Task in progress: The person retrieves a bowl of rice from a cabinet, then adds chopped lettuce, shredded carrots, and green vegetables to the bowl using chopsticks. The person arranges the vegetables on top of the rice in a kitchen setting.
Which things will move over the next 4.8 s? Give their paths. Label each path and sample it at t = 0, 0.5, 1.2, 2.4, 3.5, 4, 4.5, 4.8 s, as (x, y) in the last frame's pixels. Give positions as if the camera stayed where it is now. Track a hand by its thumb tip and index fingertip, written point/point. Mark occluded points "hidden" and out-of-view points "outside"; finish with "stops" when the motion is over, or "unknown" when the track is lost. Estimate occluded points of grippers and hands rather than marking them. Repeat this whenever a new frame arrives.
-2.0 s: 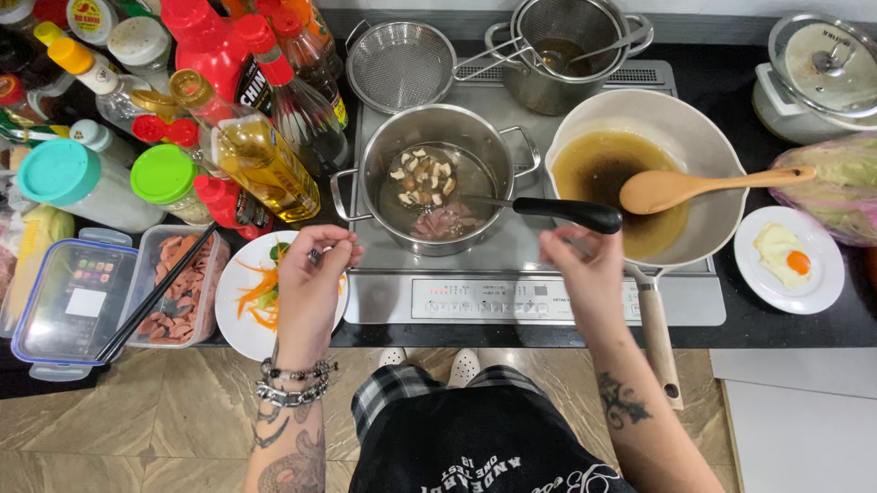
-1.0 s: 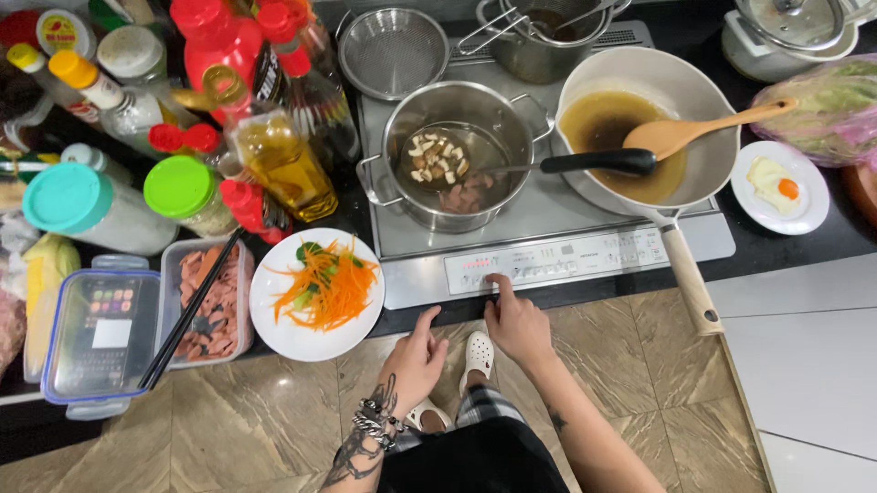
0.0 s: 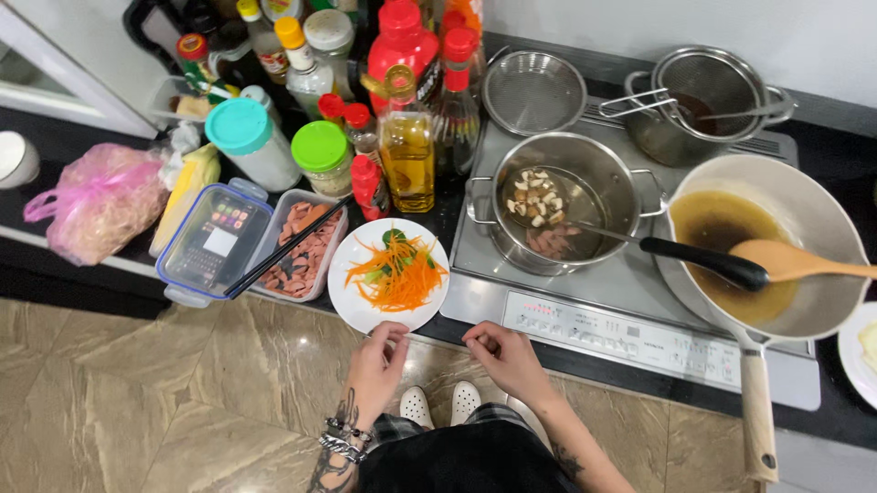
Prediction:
left hand: (406, 340)/(405, 330) (371, 356)/(375, 347) (141, 402)/(140, 393) outside outside outside outside outside
right hand: (470, 345)/(468, 341) (470, 350)/(467, 347) (188, 376)/(191, 373) outside outside outside outside outside

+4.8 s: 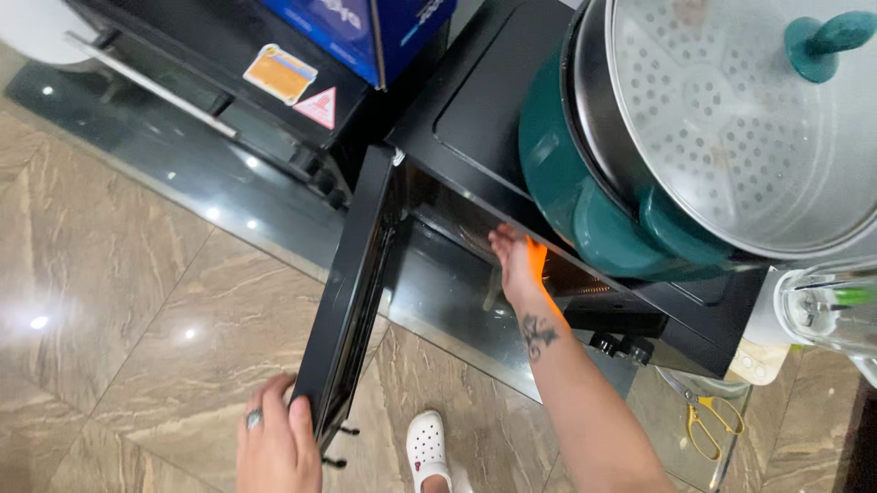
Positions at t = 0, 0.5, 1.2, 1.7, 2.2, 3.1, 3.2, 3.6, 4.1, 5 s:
brown paper bowl of rice: hidden hidden (555, 391) outside outside hidden hidden hidden hidden hidden
black microwave door: (349, 294) (358, 296) (427, 311) (597, 313) outside hidden hidden hidden hidden hidden
left hand: (299, 399)/(288, 373) (300, 403)/(297, 384) (429, 393)/(404, 377) (642, 315)/(612, 311) outside unknown
right hand: (516, 210)/(505, 209) (518, 194)/(516, 195) (577, 446)/(564, 436) outside outside outside unknown

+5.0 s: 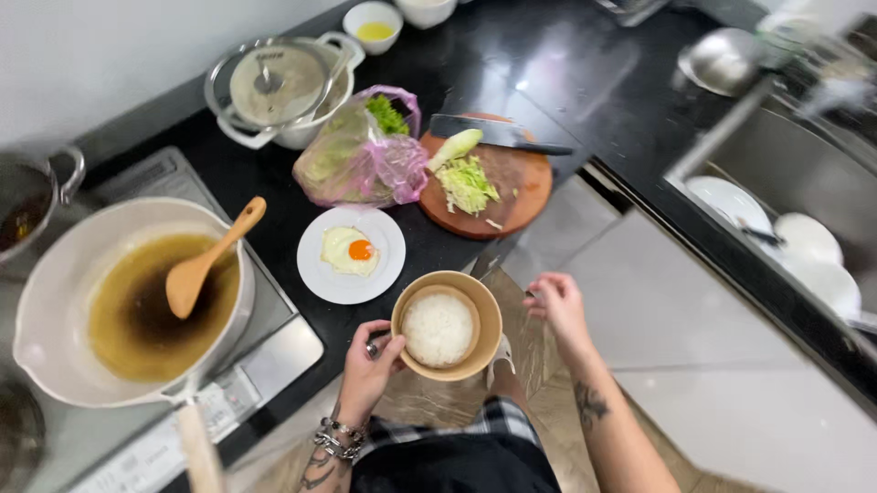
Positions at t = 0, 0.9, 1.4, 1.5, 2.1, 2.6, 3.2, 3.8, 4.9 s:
brown paper bowl of rice: (445, 325) (427, 282) (430, 272) (433, 271) (431, 257) (419, 249) stops
large handful of chopped lettuce: (466, 183) (466, 183) (466, 183) (462, 167) (455, 168) (464, 165) (472, 173) (469, 171) (466, 159)
left hand: (400, 339)/(393, 327) (399, 308)/(395, 313) (399, 294)/(399, 303) (401, 293)/(399, 301) (412, 289)/(401, 292) (380, 267)/(369, 263) (384, 266)/(368, 256) (387, 266)/(368, 259) (395, 279)/(379, 269)
right hand: (545, 273)/(539, 270) (532, 194)/(531, 198) (486, 205)/(477, 155) (467, 208)/(455, 160) (459, 204)/(441, 169) (463, 198)/(445, 174) (485, 216)/(443, 180) (485, 211)/(447, 184) (472, 183)/(454, 174)

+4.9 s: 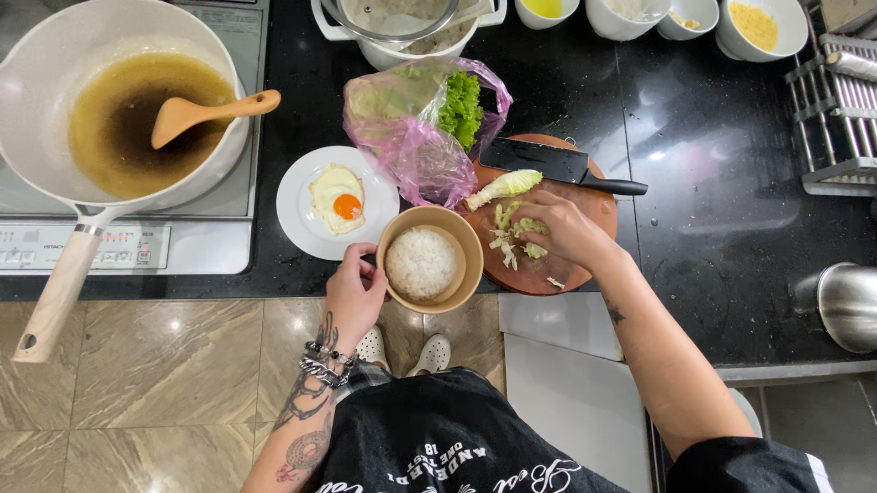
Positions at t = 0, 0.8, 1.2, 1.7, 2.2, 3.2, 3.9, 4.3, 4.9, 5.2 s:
brown paper bowl of rice: (429, 259) (430, 256) (427, 260) (424, 260) (430, 262) (434, 265) (438, 267) (438, 269) (442, 273) (443, 275)
large handful of chopped lettuce: (526, 225) (440, 214) (398, 228) (399, 252) (398, 238) (419, 235) (426, 240) (414, 234) (423, 240) (419, 245)
left hand: (382, 270)/(376, 249) (389, 265)/(385, 245) (390, 263)/(387, 241) (389, 259)/(389, 222) (395, 259)/(390, 223) (389, 257)/(398, 246) (391, 251)/(406, 233) (392, 253)/(407, 240) (401, 246)/(407, 236) (400, 249)/(407, 240)
right hand: (523, 239)/(514, 218) (448, 236)/(433, 219) (420, 245)/(404, 244) (423, 253)/(391, 236) (415, 240)/(410, 228) (438, 242)/(430, 222) (440, 229)/(433, 220) (428, 243)/(410, 232) (447, 242)/(447, 231) (440, 244)/(434, 224)

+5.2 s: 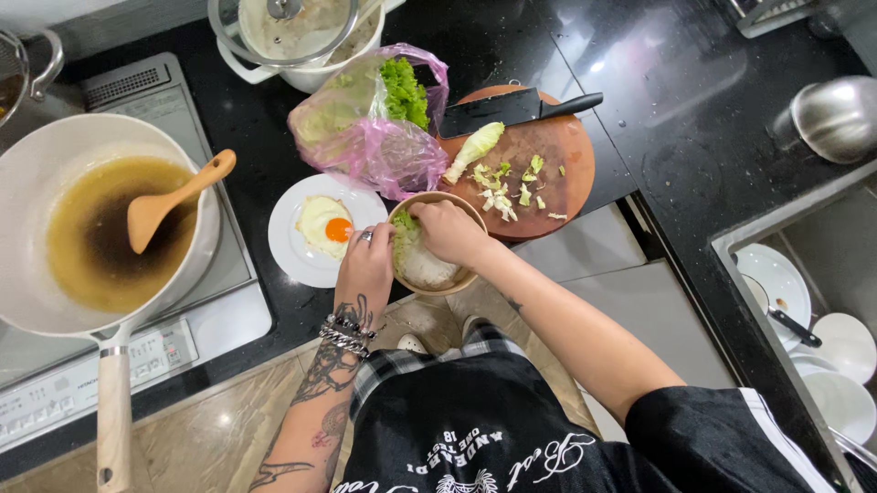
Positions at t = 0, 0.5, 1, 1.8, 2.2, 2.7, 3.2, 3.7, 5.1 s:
brown paper bowl of rice: (436, 246) (435, 230) (435, 230) (435, 230) (435, 230) (435, 230) (435, 230) (435, 230) (412, 242)
small handful of chopped lettuce: (506, 185) (506, 185) (508, 178) (503, 188) (515, 197) (504, 200) (505, 196) (501, 187) (372, 230)
left hand: (389, 244)/(391, 233) (439, 235)/(433, 219) (482, 213)/(481, 164) (479, 231)/(476, 172) (483, 200)/(491, 183) (475, 200)/(474, 184) (476, 205)/(471, 189) (481, 187)/(481, 186) (360, 255)/(352, 234)
right hand: (424, 224)/(410, 209) (527, 187)/(535, 152) (512, 191)/(501, 172) (527, 222)/(491, 169) (531, 212)/(511, 186) (516, 207)/(504, 187) (508, 222)/(487, 175) (497, 199)/(485, 179) (384, 240)/(360, 221)

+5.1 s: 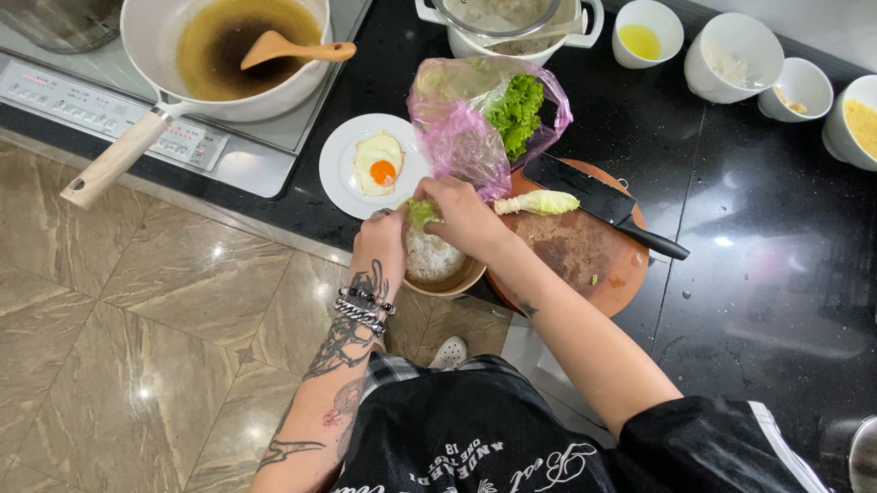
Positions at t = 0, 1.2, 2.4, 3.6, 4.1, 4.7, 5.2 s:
brown paper bowl of rice: (438, 248) (435, 253) (437, 251) (459, 267) (468, 274) stops
large handful of chopped lettuce: hidden hidden (426, 226) (458, 241) (463, 248) stops
small handful of chopped lettuce: (422, 212) (417, 218) (427, 216) (460, 235) (466, 242) stops
left hand: (398, 223)/(407, 203) (409, 237)/(407, 210) (406, 229)/(404, 218) (437, 246)/(445, 227) (440, 254)/(453, 232) (441, 262)/(454, 234) (439, 255)/(453, 239)
right hand: (426, 229)/(420, 198) (426, 221)/(424, 214) (446, 209)/(441, 198) (487, 261)/(487, 240) (496, 253)/(491, 238) (492, 255)/(490, 245) (510, 252)/(511, 246)

